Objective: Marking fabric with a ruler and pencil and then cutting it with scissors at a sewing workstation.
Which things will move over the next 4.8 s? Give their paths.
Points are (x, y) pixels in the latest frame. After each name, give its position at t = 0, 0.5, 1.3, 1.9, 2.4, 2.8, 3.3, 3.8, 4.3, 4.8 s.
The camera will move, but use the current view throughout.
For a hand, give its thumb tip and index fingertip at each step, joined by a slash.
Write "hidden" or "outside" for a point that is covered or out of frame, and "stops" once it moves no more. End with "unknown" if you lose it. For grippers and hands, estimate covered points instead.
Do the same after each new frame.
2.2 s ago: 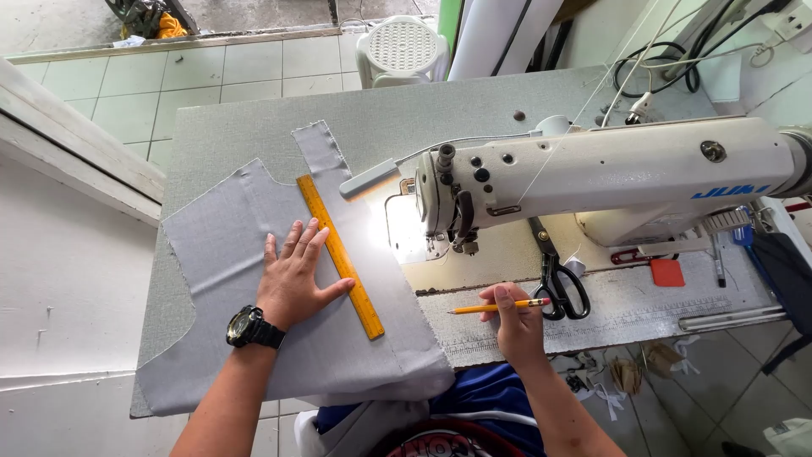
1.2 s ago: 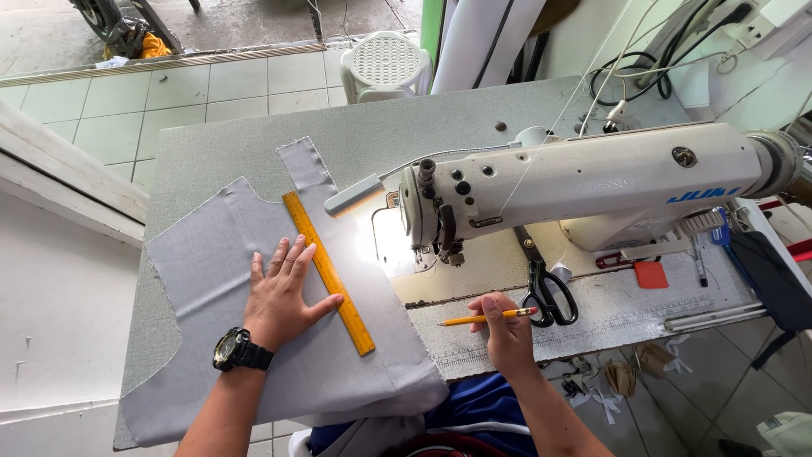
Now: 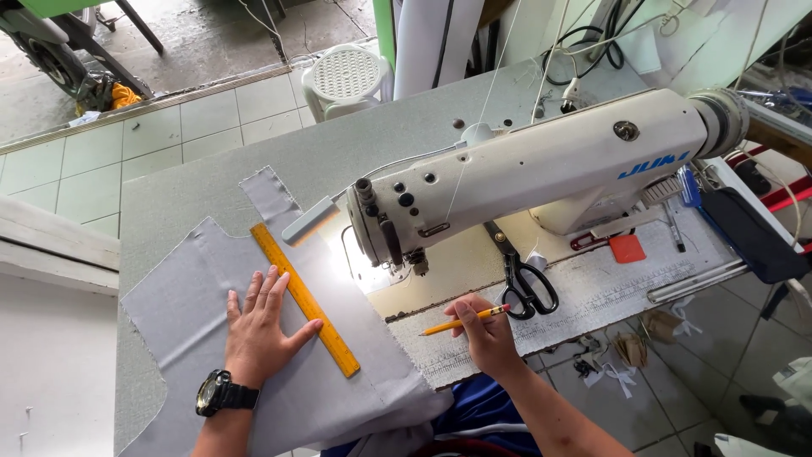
yellow pencil: (466, 320) (466, 315) (463, 316) (464, 312) (462, 313) (459, 315) (446, 325) (293, 271) (283, 250) (292, 268)
right hand: (461, 306)/(447, 316) (461, 308)/(448, 309) (456, 313)/(443, 309) (452, 307)/(442, 304) (469, 306)/(445, 304) (470, 303)/(449, 304) (448, 325)/(436, 318) (294, 283)/(286, 263) (286, 260)/(279, 246) (292, 280)/(287, 266)

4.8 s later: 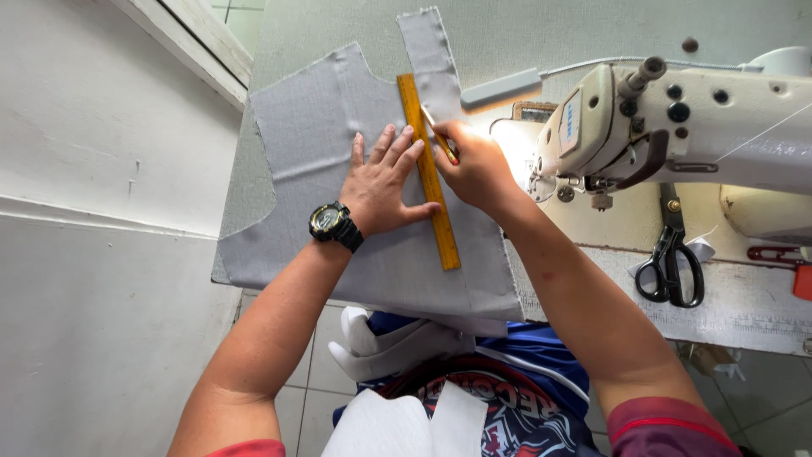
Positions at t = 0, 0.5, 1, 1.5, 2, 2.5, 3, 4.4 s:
yellow-orange ruler: (428, 171) (428, 171) (428, 171) (431, 239) (449, 248) (449, 240) (457, 243) (458, 232)
yellow pencil: (439, 136) (532, 344) (502, 342) (482, 340) (497, 348) (513, 356) hidden (512, 386)
gray fabric panel: (374, 185) (374, 185) (374, 185) (374, 185) (383, 228) (385, 225) (384, 222) (378, 221)
left hand: (439, 210)/(420, 144) (440, 210)/(422, 144) (445, 258)/(431, 189) (444, 275)/(433, 207) (427, 253)/(401, 196) (427, 247)/(393, 191) (430, 245)/(395, 192) (448, 222)/(452, 194)
right hand: (434, 149)/(434, 131) (534, 362)/(521, 338) (481, 352)/(491, 365) (455, 342)/(465, 350) (478, 349)/(475, 362) (485, 350)/(480, 366) (485, 335)/(485, 350) (490, 334)/(479, 341)

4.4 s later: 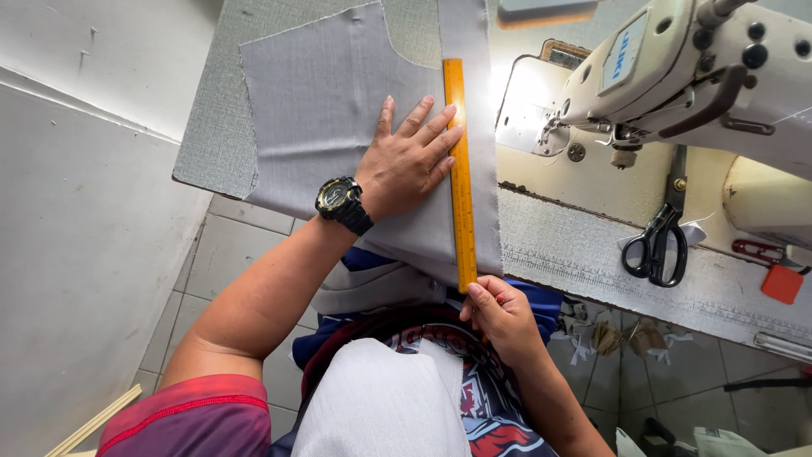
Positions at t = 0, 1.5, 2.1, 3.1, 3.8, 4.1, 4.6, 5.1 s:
yellow pencil: (485, 336) hidden (539, 277) (489, 100) (498, 150) (494, 121) (497, 185) (514, 296)
left hand: (454, 160)/(464, 130) (460, 172)/(460, 129) (462, 179)/(461, 129) (472, 211)/(460, 122) (473, 212)/(460, 122) (473, 210)/(460, 122) (468, 211)/(461, 113) (470, 214)/(473, 108)
right hand: (472, 284)/(460, 289) (471, 286)/(465, 300) (609, 253)/(544, 259) (487, 113)/(488, 88) (498, 162)/(493, 136) (494, 136)/(490, 110) (496, 205)/(491, 179) (516, 310)/(500, 306)

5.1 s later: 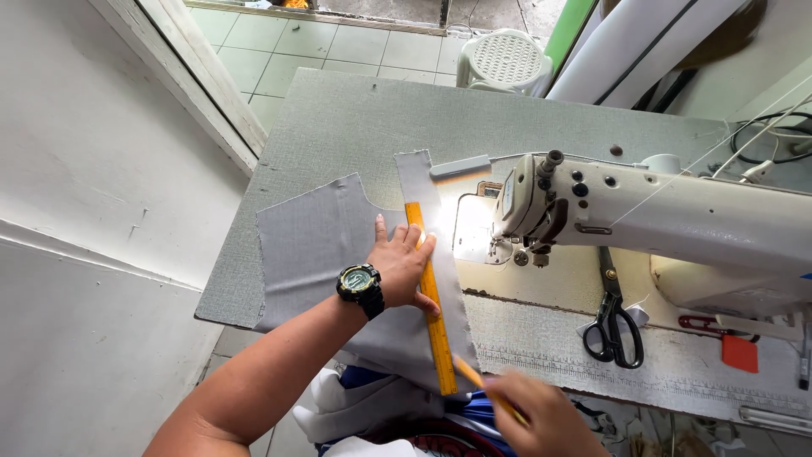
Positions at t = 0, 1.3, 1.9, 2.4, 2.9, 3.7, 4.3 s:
yellow-orange ruler: (430, 297) (446, 311) (458, 313) (470, 311) (439, 303) stops
yellow pencil: (490, 390) (502, 407) (507, 419) (511, 429) outside outside (479, 408)
gray fabric panel: (363, 279) (361, 266) (346, 239) (346, 225) (351, 239) stops
left hand: (442, 319)/(432, 236) (419, 267)/(383, 217) (407, 268)/(376, 228) (405, 228)/(378, 189) (443, 314)/(431, 256) (446, 306)/(433, 250) (446, 306)/(433, 251)
right hand: (494, 404)/(479, 402) (474, 397)/(474, 416) (485, 407)/(474, 410) (488, 411)/(474, 402) (461, 397)/(448, 393) (482, 413)/(478, 417) (455, 412)/(468, 369)

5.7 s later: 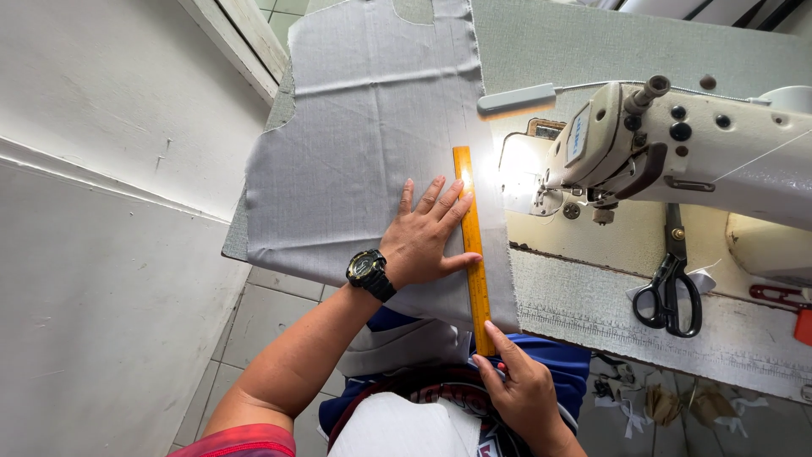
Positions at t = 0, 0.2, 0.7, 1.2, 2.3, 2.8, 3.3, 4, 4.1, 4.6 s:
yellow pencil: (501, 368) (508, 368) (500, 367) (500, 367) (498, 367) (555, 370) (511, 204) (491, 210) (499, 260) (477, 326)
left hand: (480, 261)/(470, 196) (476, 252)/(468, 194) (472, 252)/(468, 197) (453, 230)/(469, 198) (457, 226)/(468, 201) (481, 263)/(465, 200) (482, 266)/(466, 197) (481, 267)/(464, 178) stops
right hand: (476, 361)/(488, 325) (483, 357)/(497, 322) (476, 357)/(488, 324) (476, 357)/(487, 324) (475, 357)/(487, 324) (529, 347)/(514, 332) (514, 221)/(514, 191) (494, 225)/(485, 207) (501, 273)/(486, 255) (505, 364)/(492, 362)

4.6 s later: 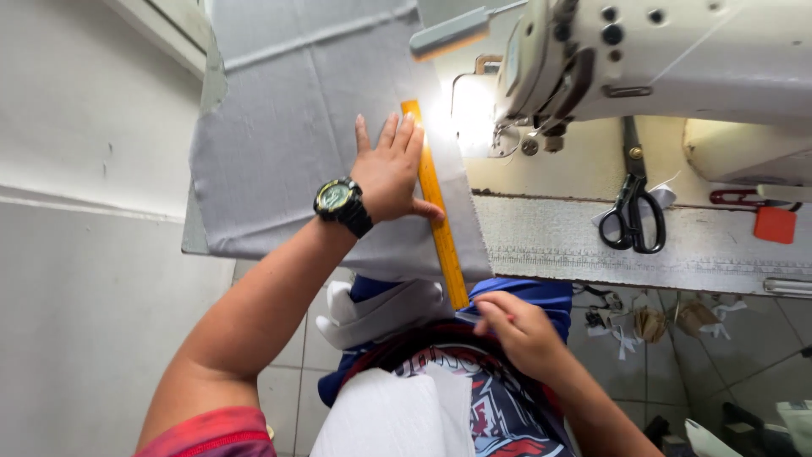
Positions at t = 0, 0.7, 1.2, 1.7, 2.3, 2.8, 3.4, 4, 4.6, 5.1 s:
yellow-orange ruler: (434, 204) (370, 392) (241, 360) (404, 272) (493, 210) (437, 211) (463, 201) (447, 203) (439, 196) (440, 194)
yellow pencil: (447, 273) (421, 394) (439, 365) (559, 337) (559, 325) (516, 320) (527, 314) (511, 307) (501, 303) (499, 305)
gray fabric panel: (336, 142) (336, 142) (336, 142) (333, 136) (331, 104) (324, 129) (323, 132) (317, 155) stops
left hand: (446, 221)/(418, 127) (508, 324)/(515, 344) (491, 293)/(494, 318) (378, 146)/(352, 110) (388, 123)/(359, 84) (389, 124)/(357, 79) (388, 122)/(358, 86) (437, 186)/(417, 142) (425, 180)/(422, 147) (424, 180)/(421, 147)
right hand: (484, 306)/(473, 307) (400, 401)/(407, 404) (415, 384)/(417, 383) (520, 339)/(504, 347) (529, 318)/(513, 292) (488, 314)/(473, 309) (495, 304)/(484, 302) (480, 301)/(467, 297) (472, 296)/(467, 309) (471, 296)/(470, 310)

